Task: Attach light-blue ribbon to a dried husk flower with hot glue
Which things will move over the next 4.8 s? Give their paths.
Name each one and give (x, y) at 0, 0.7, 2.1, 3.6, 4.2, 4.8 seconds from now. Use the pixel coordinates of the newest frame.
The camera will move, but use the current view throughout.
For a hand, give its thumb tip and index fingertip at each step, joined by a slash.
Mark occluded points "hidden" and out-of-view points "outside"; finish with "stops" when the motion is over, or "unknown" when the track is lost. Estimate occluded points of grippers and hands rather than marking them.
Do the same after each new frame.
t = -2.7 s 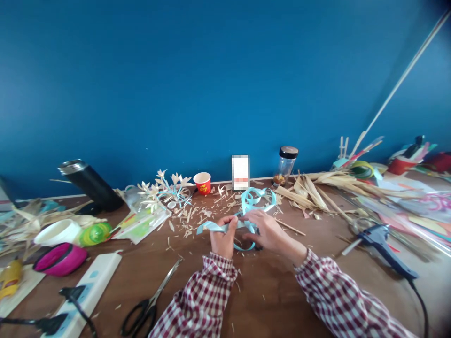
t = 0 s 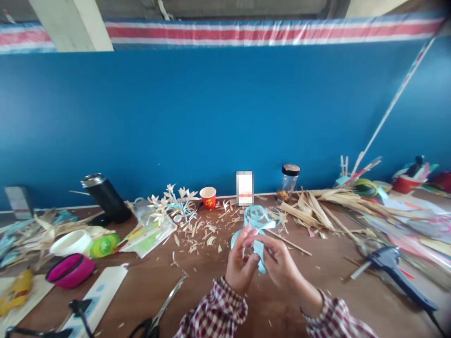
short light-blue ribbon strip: (256, 246) (262, 242) (266, 246) (283, 250) (277, 257) (266, 247)
right hand: (256, 246)/(246, 244) (262, 234)/(253, 231) (272, 247)/(263, 236) (302, 248)/(298, 242) (281, 265)/(267, 246) (278, 248)/(277, 251)

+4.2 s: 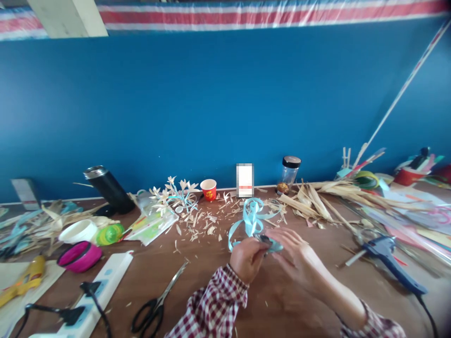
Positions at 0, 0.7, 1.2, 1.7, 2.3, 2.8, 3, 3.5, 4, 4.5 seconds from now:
short light-blue ribbon strip: (275, 245) (265, 236) (274, 226) (276, 255) (272, 256) (281, 243) (287, 243) (297, 238) (300, 239) (296, 239)
left hand: (266, 250)/(272, 249) (253, 237)/(249, 223) (239, 229)/(238, 218) (267, 254)/(275, 237) (248, 242)/(260, 228) (256, 244)/(261, 233) (266, 250)/(266, 239) (258, 241)/(260, 238) (257, 239)/(258, 239) (257, 239)/(254, 243)
right hand: (279, 252)/(266, 235) (276, 237)/(275, 240) (288, 232)/(286, 235) (271, 259)/(268, 255) (290, 263)/(293, 268) (316, 239)/(318, 236) (320, 236)/(322, 232) (345, 232)/(342, 227) (350, 230)/(342, 227) (333, 230)/(336, 222)

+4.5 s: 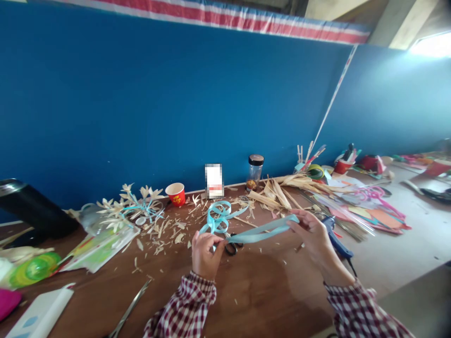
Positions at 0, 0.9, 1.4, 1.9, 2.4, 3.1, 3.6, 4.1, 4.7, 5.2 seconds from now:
short light-blue ribbon strip: (259, 233) (257, 226) (263, 232) (264, 232) (265, 233) (259, 266) (249, 294) (233, 293) (213, 248) (220, 255)
long tangled light-blue ribbon: (218, 216) (218, 216) (218, 216) (218, 216) (218, 216) (218, 216) (218, 218) (226, 206) (241, 206) (246, 202)
left hand: (225, 240)/(223, 244) (222, 239)/(223, 241) (217, 236)/(220, 231) (220, 239)/(224, 233) (222, 239)/(226, 234) (259, 266)/(258, 268) (238, 293)/(243, 308) (219, 280)/(222, 288) (204, 231)/(205, 235) (226, 242)/(226, 243)
right hand: (288, 220)/(291, 212) (292, 210)/(293, 208) (289, 210)/(290, 207) (295, 211)/(292, 207) (293, 214)/(289, 208) (267, 262)/(257, 255) (231, 219)/(230, 204) (238, 196)/(239, 203) (244, 204)/(245, 203) (230, 215)/(231, 221)

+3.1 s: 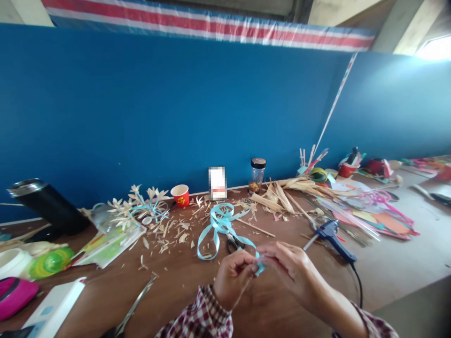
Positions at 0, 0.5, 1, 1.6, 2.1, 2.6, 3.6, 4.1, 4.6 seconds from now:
short light-blue ribbon strip: (259, 266) (249, 292) (234, 290) (216, 248) (222, 254) (237, 230) (242, 227) stops
long tangled light-blue ribbon: (222, 220) (221, 219) (229, 208) (243, 208) (248, 205) stops
left hand: (259, 265)/(258, 269) (238, 290)/(244, 306) (221, 277)/(224, 286) (207, 231)/(209, 235) (229, 242)/(228, 243) (227, 252)/(227, 236) (224, 245)/(225, 238) (218, 242)/(222, 235) (213, 239)/(219, 232)
right hand: (267, 261)/(258, 255) (233, 221)/(233, 206) (241, 198)/(241, 205) (246, 206)/(248, 205) (232, 216)/(233, 222) (259, 203)/(259, 205) (268, 203)/(269, 204) (267, 204)/(268, 206) (265, 204)/(265, 206)

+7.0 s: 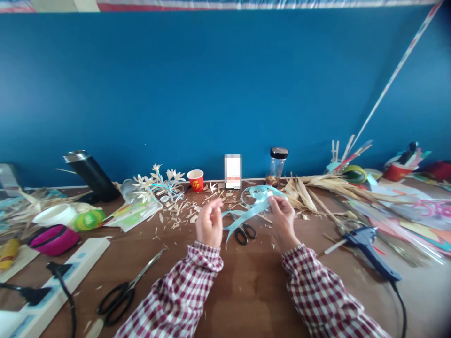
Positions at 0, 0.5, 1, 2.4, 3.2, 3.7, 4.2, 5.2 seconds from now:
short light-blue ribbon strip: (247, 215) (229, 212) (233, 205) (229, 202) (225, 202) (225, 203) stops
small black-handled scissors: (243, 232) (243, 232) (243, 232) (243, 232) (243, 232) (243, 232) (243, 232) (258, 241)
left hand: (219, 208)/(220, 201) (239, 219)/(241, 206) (241, 220)/(245, 222) (240, 221)/(244, 226) (244, 219)/(245, 220) (244, 220)/(244, 227) (239, 217)/(238, 222) (240, 218)/(241, 224)
right hand: (271, 197)/(271, 200) (248, 208)/(247, 211) (248, 208)/(247, 211) (248, 209)/(249, 212) (246, 210)/(246, 214) (244, 211)/(244, 209) (256, 205)/(254, 207) (273, 247)/(264, 243)

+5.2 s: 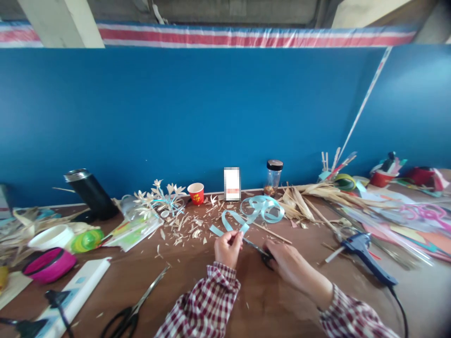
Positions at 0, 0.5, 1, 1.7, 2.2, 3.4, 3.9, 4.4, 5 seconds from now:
short light-blue ribbon strip: (231, 216) (230, 217) (230, 216) (231, 216) (229, 227) (230, 233) stops
small black-handled scissors: (262, 253) (279, 263) (274, 254) (280, 247) (278, 248) (267, 253) (277, 255) (285, 256) (289, 254)
left hand: (243, 231)/(244, 237) (239, 228)/(239, 233) (237, 227)/(237, 232) (237, 226)/(237, 233) (258, 248)/(249, 225) (256, 240)/(256, 246) (227, 223)/(226, 226) (250, 237)/(252, 236) (250, 241)/(247, 233)
right hand: (277, 258)/(268, 255) (278, 271)/(272, 259) (275, 261)/(263, 247) (288, 254)/(279, 237) (282, 257)/(276, 238) (265, 263)/(266, 239) (288, 267)/(281, 244) (297, 267)/(292, 250) (305, 264)/(298, 247)

